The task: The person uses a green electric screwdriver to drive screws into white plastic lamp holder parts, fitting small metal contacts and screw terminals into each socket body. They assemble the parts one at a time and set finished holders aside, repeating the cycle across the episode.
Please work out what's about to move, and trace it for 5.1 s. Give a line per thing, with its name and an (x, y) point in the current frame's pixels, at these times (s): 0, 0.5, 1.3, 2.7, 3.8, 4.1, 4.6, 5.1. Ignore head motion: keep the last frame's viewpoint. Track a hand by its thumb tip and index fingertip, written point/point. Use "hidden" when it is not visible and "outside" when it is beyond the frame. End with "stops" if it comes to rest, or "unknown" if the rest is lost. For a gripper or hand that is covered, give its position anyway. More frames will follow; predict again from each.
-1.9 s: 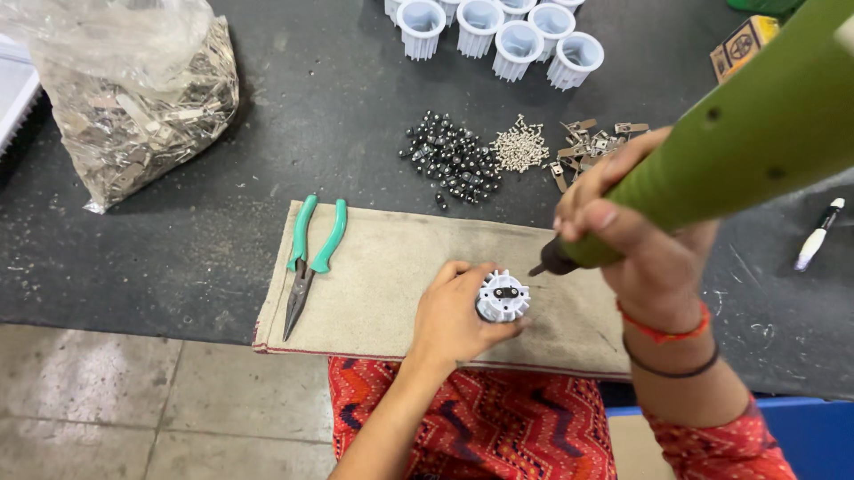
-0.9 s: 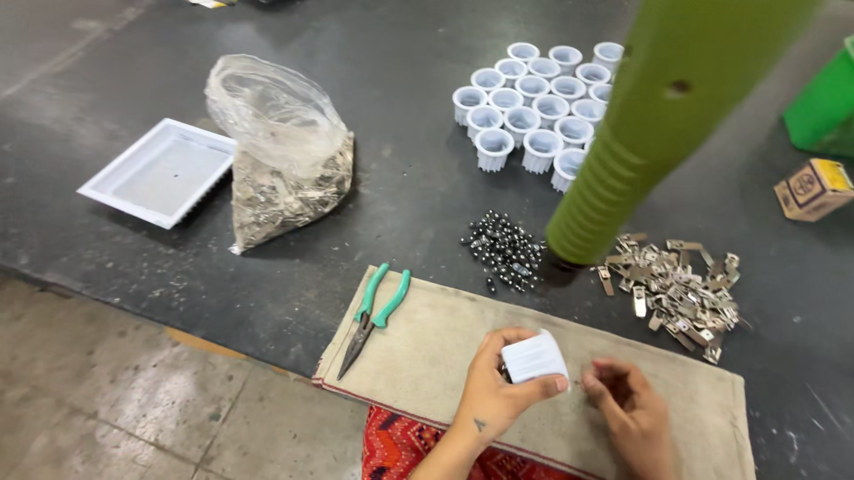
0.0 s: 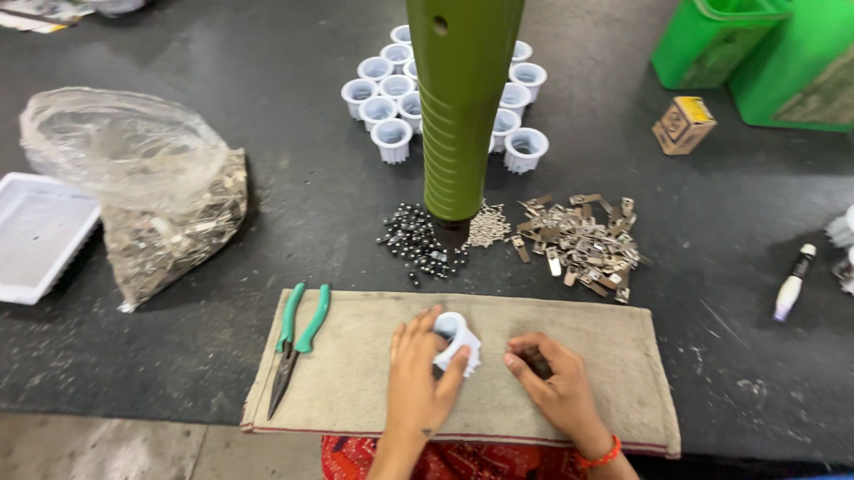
white plastic lamp holder: (455, 343) (456, 369) (451, 364) (435, 359) (429, 360) (426, 355) (427, 356) (419, 362)
small metal contact clip: hidden hidden (516, 280) (439, 361) (432, 362) (428, 357) (428, 359) hidden
left hand: (462, 352)/(443, 346) (456, 337)/(457, 333) (479, 390)/(447, 321) (447, 387)/(433, 319) (445, 376)/(430, 325) (444, 372)/(427, 323) stops
right hand: (510, 360)/(514, 349) (515, 248)/(510, 234) (510, 285)/(511, 272) (442, 375)/(444, 356) (484, 253)/(485, 244) (472, 234)/(480, 229) (474, 240)/(466, 212) (437, 370)/(427, 352)

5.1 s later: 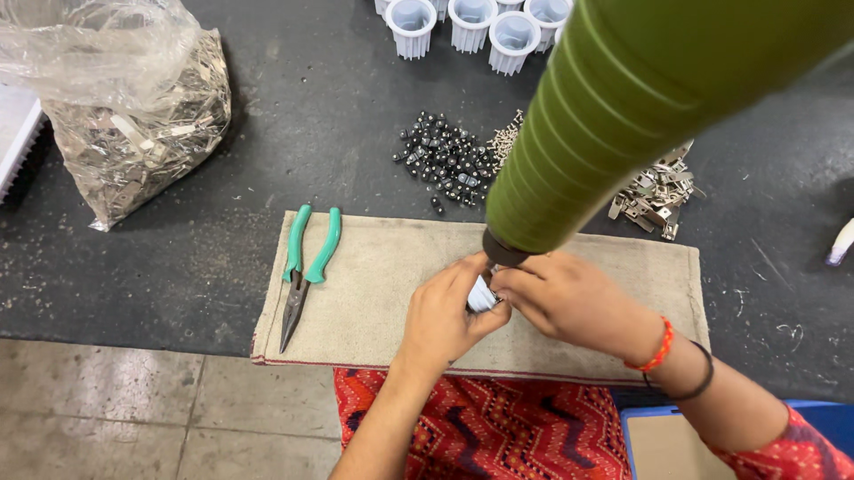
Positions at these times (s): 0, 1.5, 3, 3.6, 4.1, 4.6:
green electric screwdriver: (627, 100) (627, 100) (686, 236) (655, 266) (568, 242) (548, 251)
right hand: (510, 303)/(499, 283) (530, 255)/(529, 234) (582, 239)/(612, 220) (578, 256)/(616, 231) (570, 258)/(607, 223) (543, 268)/(577, 238)

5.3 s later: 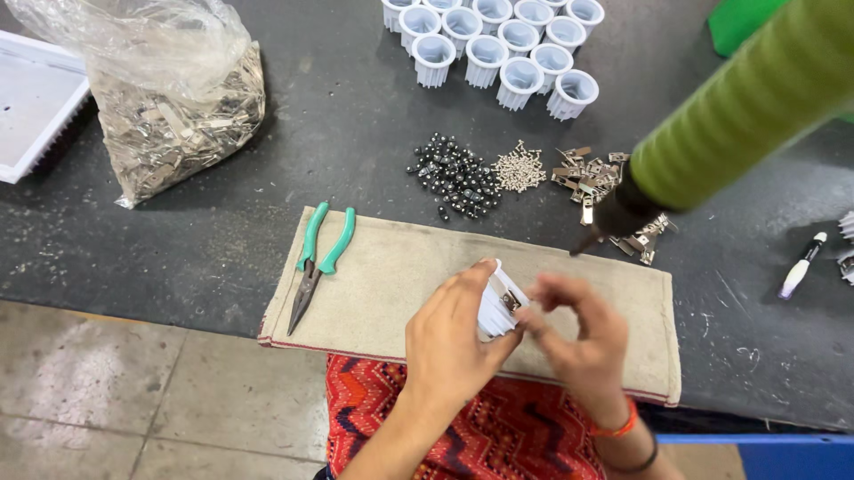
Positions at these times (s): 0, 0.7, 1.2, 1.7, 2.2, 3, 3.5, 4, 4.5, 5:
white plastic lamp holder: (499, 301) (508, 316) (530, 355) (531, 359) (507, 342) (481, 277) stops
small metal contact clip: (510, 299) (519, 311) (544, 332) (548, 342) hidden hidden hidden hidden hidden hidden
left hand: (512, 329)/(487, 264) (523, 341)/(502, 273) (572, 389)/(523, 296) (568, 392)/(527, 306) (508, 377)/(498, 304) (490, 301)/(485, 237) (500, 294)/(476, 234) (500, 301)/(475, 235) (497, 296)/(473, 230) (494, 294)/(481, 243)
right hand: (526, 307)/(549, 271) (521, 333)/(537, 313) (562, 340)/(519, 327) (560, 347)/(513, 332) (497, 376)/(518, 316) (541, 238)/(535, 224) (571, 165)/(575, 157) (504, 291)/(510, 268) (497, 289)/(497, 272) (491, 285)/(493, 268)

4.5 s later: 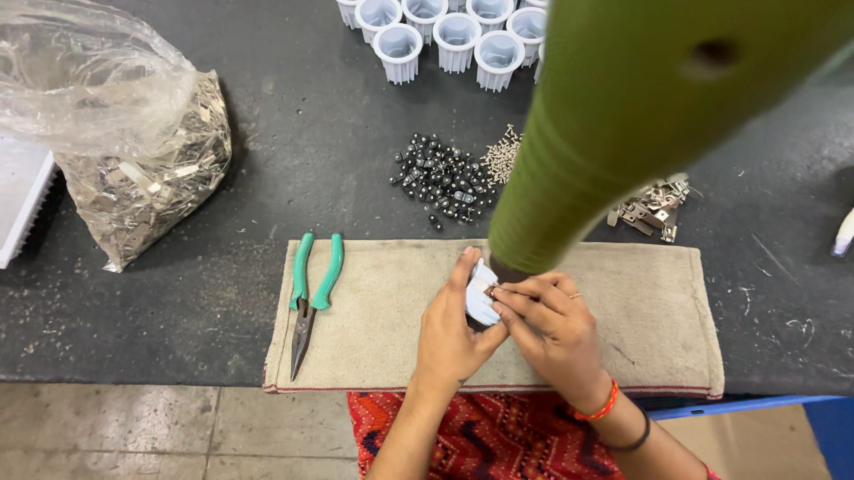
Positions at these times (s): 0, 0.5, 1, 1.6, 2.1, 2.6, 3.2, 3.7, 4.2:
left hand: (506, 313)/(467, 248) (502, 311)/(479, 260) (508, 315)/(489, 262) (504, 316)/(478, 271) (507, 309)/(480, 271) stops
right hand: (502, 309)/(500, 293) (496, 305)/(495, 288) (500, 318)/(494, 294) (538, 229)/(534, 204) (515, 177)/(509, 148) (524, 272)/(521, 257) (555, 274)/(555, 265) (545, 281)/(551, 268) (505, 310)/(498, 297)

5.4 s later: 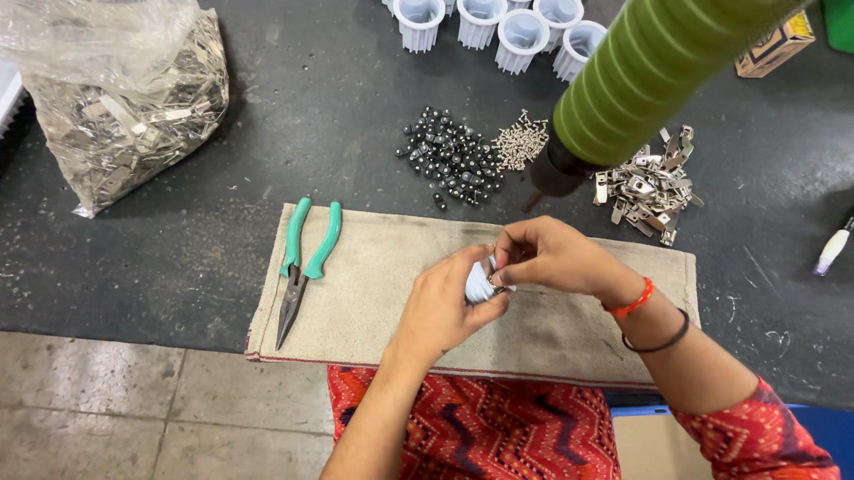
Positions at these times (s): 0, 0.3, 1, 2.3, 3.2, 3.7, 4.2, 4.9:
green electric screwdriver: (647, 77) (647, 77) (745, 86) (717, 249) (587, 219) (624, 183) (631, 5) (631, 5)
white plastic lamp holder: (483, 281) (484, 280) (493, 277) (492, 276) (492, 263) (494, 271) (500, 314) (525, 345)
small metal contact clip: (495, 277) (495, 278) (497, 280) (498, 276) (498, 274) (500, 278) (509, 303) (537, 332)
left hand: (505, 297)/(487, 248) (504, 297)/(487, 249) (514, 291)/(485, 251) (514, 290)/(488, 246) (515, 286)/(487, 242) (516, 289)/(487, 245) (522, 329)/(479, 261) (541, 364)/(533, 305)
right hand: (498, 281)/(503, 274) (501, 282)/(506, 273) (655, 133)/(672, 67) (647, 253)/(657, 226) (617, 260)/(642, 224) (592, 223)/(610, 199) (602, 283)/(606, 270) (544, 354)/(558, 346)

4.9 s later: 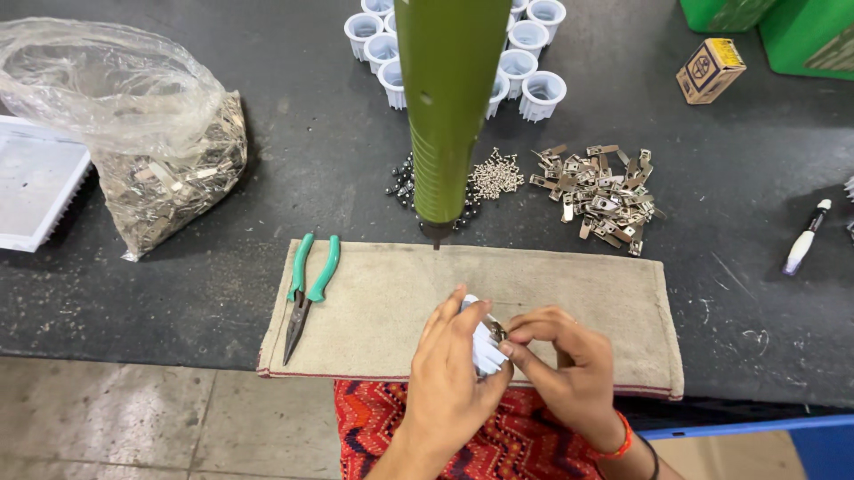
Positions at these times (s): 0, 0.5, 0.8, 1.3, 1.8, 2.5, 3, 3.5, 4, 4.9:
white plastic lamp holder: (486, 340) (509, 337) (491, 355) (496, 364) (503, 362) (568, 344) (808, 302) outside outside hidden
small metal contact clip: (495, 328) (504, 339) (510, 345) (511, 356) hidden hidden hidden hidden hidden hidden
left hand: (500, 356)/(482, 300) (525, 377)/(484, 311) (509, 385)/(465, 315) (508, 389)/(486, 328) (489, 391)/(496, 348) (488, 321)/(460, 272) (472, 326)/(451, 281) (467, 320)/(443, 273) (410, 296)/(401, 275) (430, 135)/(424, 112)
right hand: (507, 350)/(516, 340) (545, 327)/(507, 318) (504, 398)/(520, 351) (526, 378)/(523, 361) (505, 419)/(525, 324) (544, 371)/(575, 315) (768, 302)/(817, 295) outside (714, 319)/(767, 310) (543, 319)/(552, 304)

